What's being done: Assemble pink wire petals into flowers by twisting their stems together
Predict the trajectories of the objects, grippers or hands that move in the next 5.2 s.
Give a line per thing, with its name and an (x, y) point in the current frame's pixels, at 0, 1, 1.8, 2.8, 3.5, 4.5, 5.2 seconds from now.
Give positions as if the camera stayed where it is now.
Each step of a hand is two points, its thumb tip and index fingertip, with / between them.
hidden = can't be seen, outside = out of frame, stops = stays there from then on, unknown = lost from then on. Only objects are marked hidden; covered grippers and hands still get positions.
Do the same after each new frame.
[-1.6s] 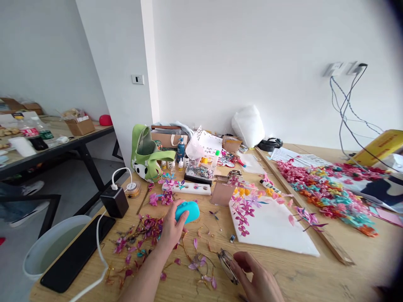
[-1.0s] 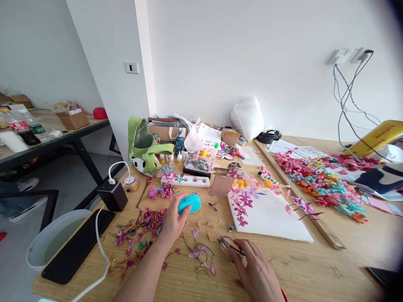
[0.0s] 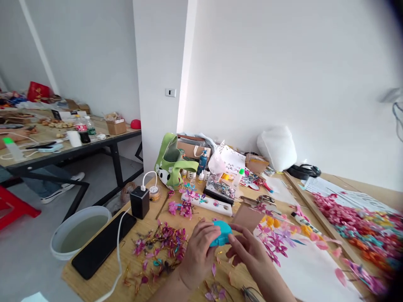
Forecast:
eyeglasses: (251, 295) (251, 295) (251, 295) (252, 297) outside outside outside
left hand: (215, 243)/(222, 230) (196, 223)/(195, 205) (198, 226)/(200, 210) (240, 275)/(234, 242) outside (218, 292)/(225, 285) (221, 294)/(230, 298)
right hand: (232, 234)/(226, 228) (168, 159)/(169, 157) (193, 188)/(189, 190) outside/(261, 278) outside/(258, 277) outside outside

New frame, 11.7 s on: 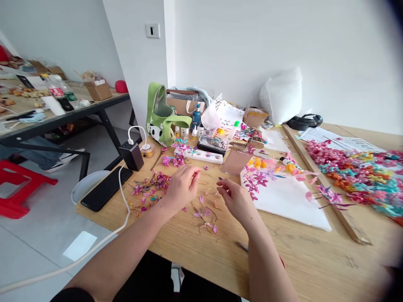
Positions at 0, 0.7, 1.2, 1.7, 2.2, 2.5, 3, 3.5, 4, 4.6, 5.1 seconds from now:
pink wire-stemmed petal: (201, 199) (201, 199) (201, 199) (201, 199) (201, 199) (201, 199) (201, 199) (201, 199) (205, 193) (210, 186) (211, 186)
left hand: (199, 175)/(204, 173) (198, 177)/(204, 172) (197, 177)/(203, 173) (199, 178)/(205, 173) (197, 177)/(203, 172) (196, 176)/(202, 171) (194, 174)/(200, 169) (196, 175)/(201, 171) (197, 177)/(203, 173) (209, 185)/(212, 185) (207, 185)/(210, 185)
right hand: (220, 187)/(217, 185) (209, 206)/(207, 211) (225, 193)/(226, 198) unknown

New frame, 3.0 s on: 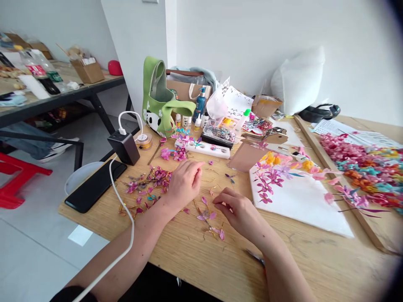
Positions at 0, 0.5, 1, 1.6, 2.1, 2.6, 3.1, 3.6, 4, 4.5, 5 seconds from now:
pink wire-stemmed petal: (204, 200) (204, 200) (210, 194) (218, 186) (220, 186) (220, 187) (219, 190) (219, 186) (215, 179) stops
left hand: (200, 171)/(206, 165) (202, 173)/(208, 169) (203, 175)/(210, 171) (218, 186)/(221, 185) (216, 186)/(219, 186) (221, 189)/(220, 193) (220, 192)/(220, 194) (221, 188)/(217, 190) (219, 182)/(215, 185) stops
right hand: (219, 204)/(214, 207) (216, 201)/(213, 207) (208, 197)/(205, 201) (222, 188)/(220, 188) (233, 183)/(222, 194) (230, 184)/(222, 193) (226, 186)/(222, 195) (225, 186)/(222, 196) (224, 221)/(214, 220) (221, 214)/(216, 220) (216, 221)/(218, 220)

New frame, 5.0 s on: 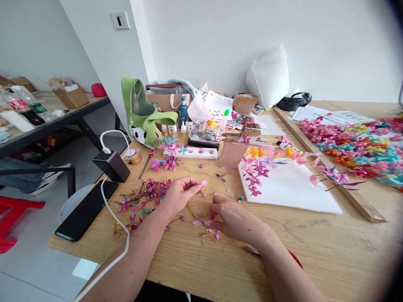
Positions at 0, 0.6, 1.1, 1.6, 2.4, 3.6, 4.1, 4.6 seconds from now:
pink wire-stemmed petal: (208, 223) (207, 223) (206, 224) (207, 222) (205, 223) hidden (208, 205) (207, 193)
right hand: (211, 223)/(213, 222) (210, 222)/(212, 220) (214, 221)/(211, 220) (214, 221)/(213, 223) (209, 223)/(212, 222) (216, 208)/(215, 216) (214, 206)/(212, 210) (211, 193)/(210, 192)

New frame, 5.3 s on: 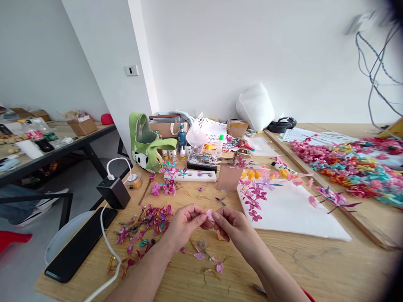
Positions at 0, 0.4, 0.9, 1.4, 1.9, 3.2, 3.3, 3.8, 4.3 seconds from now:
pink wire-stemmed petal: (208, 213) (209, 214) (207, 211) (206, 213) (208, 214) (199, 202) stops
pink wire-stemmed petal: (211, 217) (213, 217) (211, 217) (210, 217) (212, 219) (203, 207) stops
left hand: (209, 215)/(210, 218) (211, 218)/(212, 221) (209, 214)/(211, 219) (210, 221)/(212, 220) (213, 224)/(212, 224) (204, 211)/(204, 212) stops
right hand: (212, 212)/(215, 226) (216, 207)/(214, 223) (212, 212)/(215, 225) (212, 212)/(215, 224) (212, 212)/(217, 226) (220, 240)/(218, 251) (219, 240)/(217, 250) (201, 254)/(199, 262) (197, 253)/(196, 258)

